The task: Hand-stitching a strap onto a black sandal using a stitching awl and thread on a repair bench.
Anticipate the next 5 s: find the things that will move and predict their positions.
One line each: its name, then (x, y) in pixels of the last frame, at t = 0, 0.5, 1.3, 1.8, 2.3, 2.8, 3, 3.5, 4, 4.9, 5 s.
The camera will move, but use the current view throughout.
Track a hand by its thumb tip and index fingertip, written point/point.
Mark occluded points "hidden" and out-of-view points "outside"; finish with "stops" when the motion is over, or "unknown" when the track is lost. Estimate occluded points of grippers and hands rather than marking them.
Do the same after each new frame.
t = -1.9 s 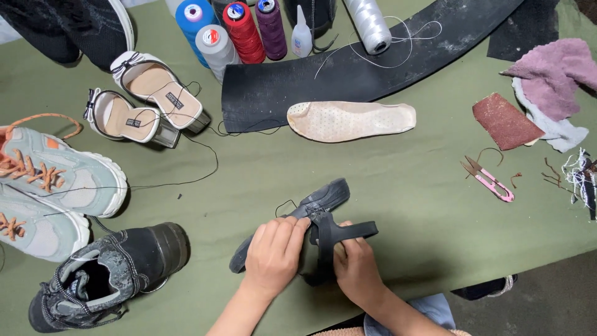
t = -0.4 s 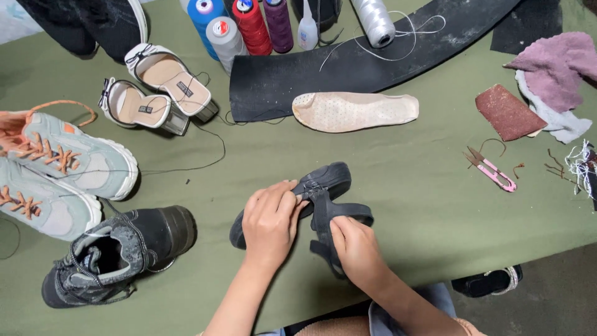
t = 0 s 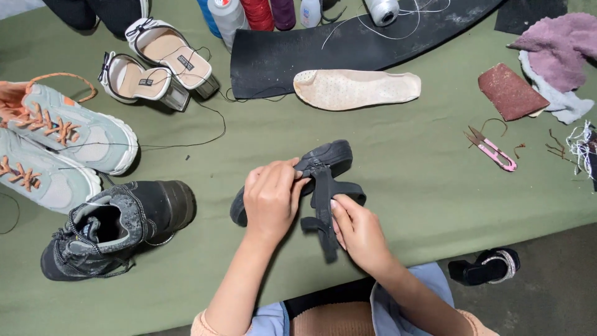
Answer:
black strap sandal: (308, 182) (308, 181) (305, 174) (285, 165) (283, 162) (286, 164) (289, 164) (291, 162) (288, 163) (284, 167) (284, 167)
wooden-handled stitching awl: hidden hidden (332, 185) (309, 153) (326, 164) (320, 151) (324, 147) (343, 151) (362, 155) hidden hidden
left hand: (307, 174)/(297, 178) (309, 177)/(302, 168) (308, 168)/(303, 148) (281, 126)/(285, 137) (289, 140)/(292, 139) (290, 138)/(290, 138) (286, 138)/(285, 140) (290, 133)/(289, 139) (276, 132)/(279, 138) (290, 139)/(284, 132) (289, 137)/(282, 129)
right hand: (333, 202)/(331, 230) (336, 212)/(333, 209) (337, 189)/(324, 180) (319, 154)/(309, 158) (326, 150)/(314, 162) (327, 147)/(317, 154) (331, 143)/(324, 155) (329, 155)/(328, 157) (364, 159)/(364, 146) (304, 138)/(291, 122) (301, 135)/(292, 121)

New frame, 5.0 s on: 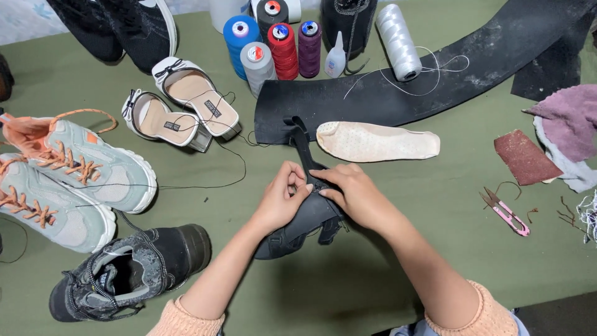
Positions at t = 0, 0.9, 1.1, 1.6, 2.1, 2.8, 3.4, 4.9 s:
black stitching thread: hidden hidden (298, 195) (316, 192) (314, 227) (310, 283) (309, 289) (312, 271)
left hand: (309, 188)/(302, 180) (296, 194)/(298, 186) (279, 197)/(276, 200) (308, 194)/(289, 202) (314, 190)/(292, 208) (312, 233)/(305, 227) (310, 209)/(308, 210) (314, 211)/(315, 216)
right hand: (323, 191)/(314, 175) (318, 218)/(316, 179) (320, 217)/(316, 179) (319, 219)/(315, 179) (320, 218)/(317, 178) (327, 207)/(339, 187) (331, 209)/(339, 211) (330, 205)/(329, 209)

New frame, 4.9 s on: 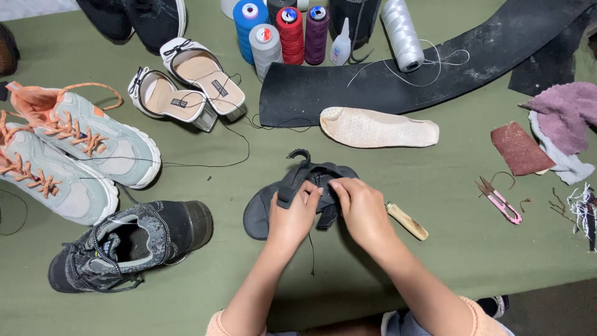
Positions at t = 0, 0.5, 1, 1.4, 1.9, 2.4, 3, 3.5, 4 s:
black stitching thread: (312, 247) (312, 247) (312, 245) (311, 246) (310, 245) (312, 260) (325, 257) (319, 260) (316, 258)
left hand: (315, 191)/(316, 196) (309, 198)/(315, 202) (296, 185)/(301, 195) (301, 202)/(302, 188) (304, 187)/(311, 188) (278, 313)/(297, 313) outside/(165, 297) outside outside
right hand: (332, 184)/(330, 189) (328, 185)/(328, 194) (333, 182)/(330, 188) (330, 192)/(329, 195) (330, 198)/(335, 205) (332, 198)/(333, 199) (337, 203)/(336, 198) (343, 226)/(341, 211) (347, 222)/(343, 207)

